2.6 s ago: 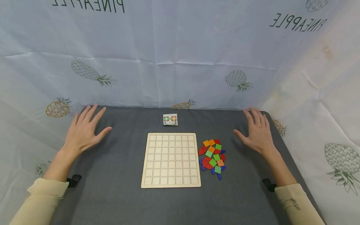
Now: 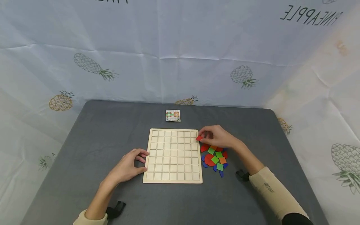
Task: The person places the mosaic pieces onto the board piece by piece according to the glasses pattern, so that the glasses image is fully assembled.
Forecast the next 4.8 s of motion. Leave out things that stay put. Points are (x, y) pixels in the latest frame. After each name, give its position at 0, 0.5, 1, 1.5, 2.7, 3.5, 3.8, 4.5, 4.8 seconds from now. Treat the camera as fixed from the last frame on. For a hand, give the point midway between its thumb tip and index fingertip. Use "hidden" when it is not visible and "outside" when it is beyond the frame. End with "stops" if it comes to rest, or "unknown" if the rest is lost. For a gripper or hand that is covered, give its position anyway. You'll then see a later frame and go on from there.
orange square tile: (215, 140) (215, 140) (215, 140) (215, 140) (215, 140) (213, 138) (209, 137) (188, 140) (188, 140)
left hand: (146, 164) (147, 162) (148, 152) stops
right hand: (200, 140) (195, 140) (192, 141) (192, 141) (212, 142) (214, 140) (209, 140) (187, 142) (187, 143)

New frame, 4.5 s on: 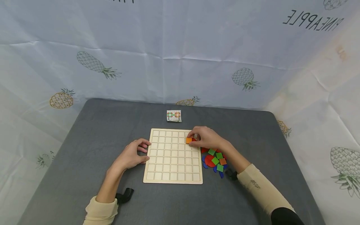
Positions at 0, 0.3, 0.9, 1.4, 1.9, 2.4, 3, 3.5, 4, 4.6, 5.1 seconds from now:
red quarter-circle tile: (207, 147) (207, 147) (207, 147) (207, 146) (207, 144) (204, 142) (185, 140) (181, 140) stops
right hand: (188, 143) (188, 143) (204, 141) (206, 148) (209, 146) (206, 145) (186, 143) (181, 142) (186, 141) (210, 140) (211, 141)

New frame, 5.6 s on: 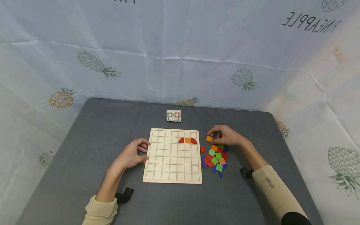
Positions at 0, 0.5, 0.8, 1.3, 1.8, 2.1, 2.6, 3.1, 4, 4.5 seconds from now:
orange square tile: (209, 139) (198, 139) (187, 145) (181, 147) stops
red quarter-circle tile: (202, 149) (202, 149) (202, 149) (202, 149) (202, 149) (202, 149) (202, 149) (203, 149) (197, 146) (185, 150)
right hand: (209, 140) (198, 142) (187, 147) (180, 149) (183, 148) (191, 146) (202, 149) (204, 151) (198, 148) (185, 150)

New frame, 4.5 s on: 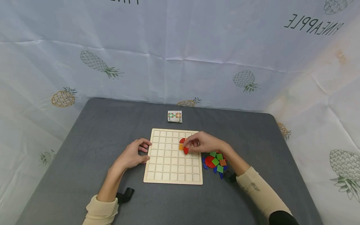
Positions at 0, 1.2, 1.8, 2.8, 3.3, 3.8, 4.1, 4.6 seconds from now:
orange square tile: (215, 148) (215, 148) (215, 148) (215, 147) (215, 147) (214, 145) (208, 145) (191, 153)
right hand: (186, 151) (189, 155) (208, 152) (215, 149) (216, 149) (214, 147) (207, 148) (190, 156)

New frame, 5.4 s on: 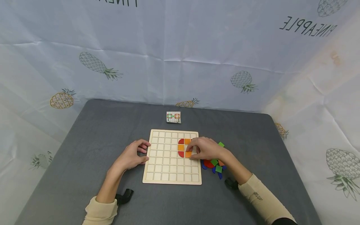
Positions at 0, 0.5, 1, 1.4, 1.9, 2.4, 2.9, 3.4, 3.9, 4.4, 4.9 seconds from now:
red quarter-circle tile: (224, 157) (224, 157) (224, 157) (224, 157) (224, 157) (225, 157) (223, 155) (203, 153) (195, 155) stops
right hand: (188, 157) (190, 155) (206, 151) (219, 153) (225, 160) (226, 161) (222, 159) (202, 157) (193, 158) (193, 157) (208, 156)

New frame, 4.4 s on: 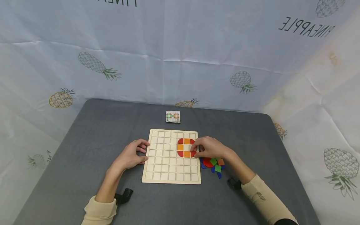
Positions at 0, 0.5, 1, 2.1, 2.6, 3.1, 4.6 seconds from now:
orange square tile: (220, 162) (220, 162) (220, 162) (221, 162) (222, 164) (222, 160) (194, 148)
right hand: (193, 156) (207, 156) (223, 163) (222, 166) (224, 166) (224, 163) (198, 150)

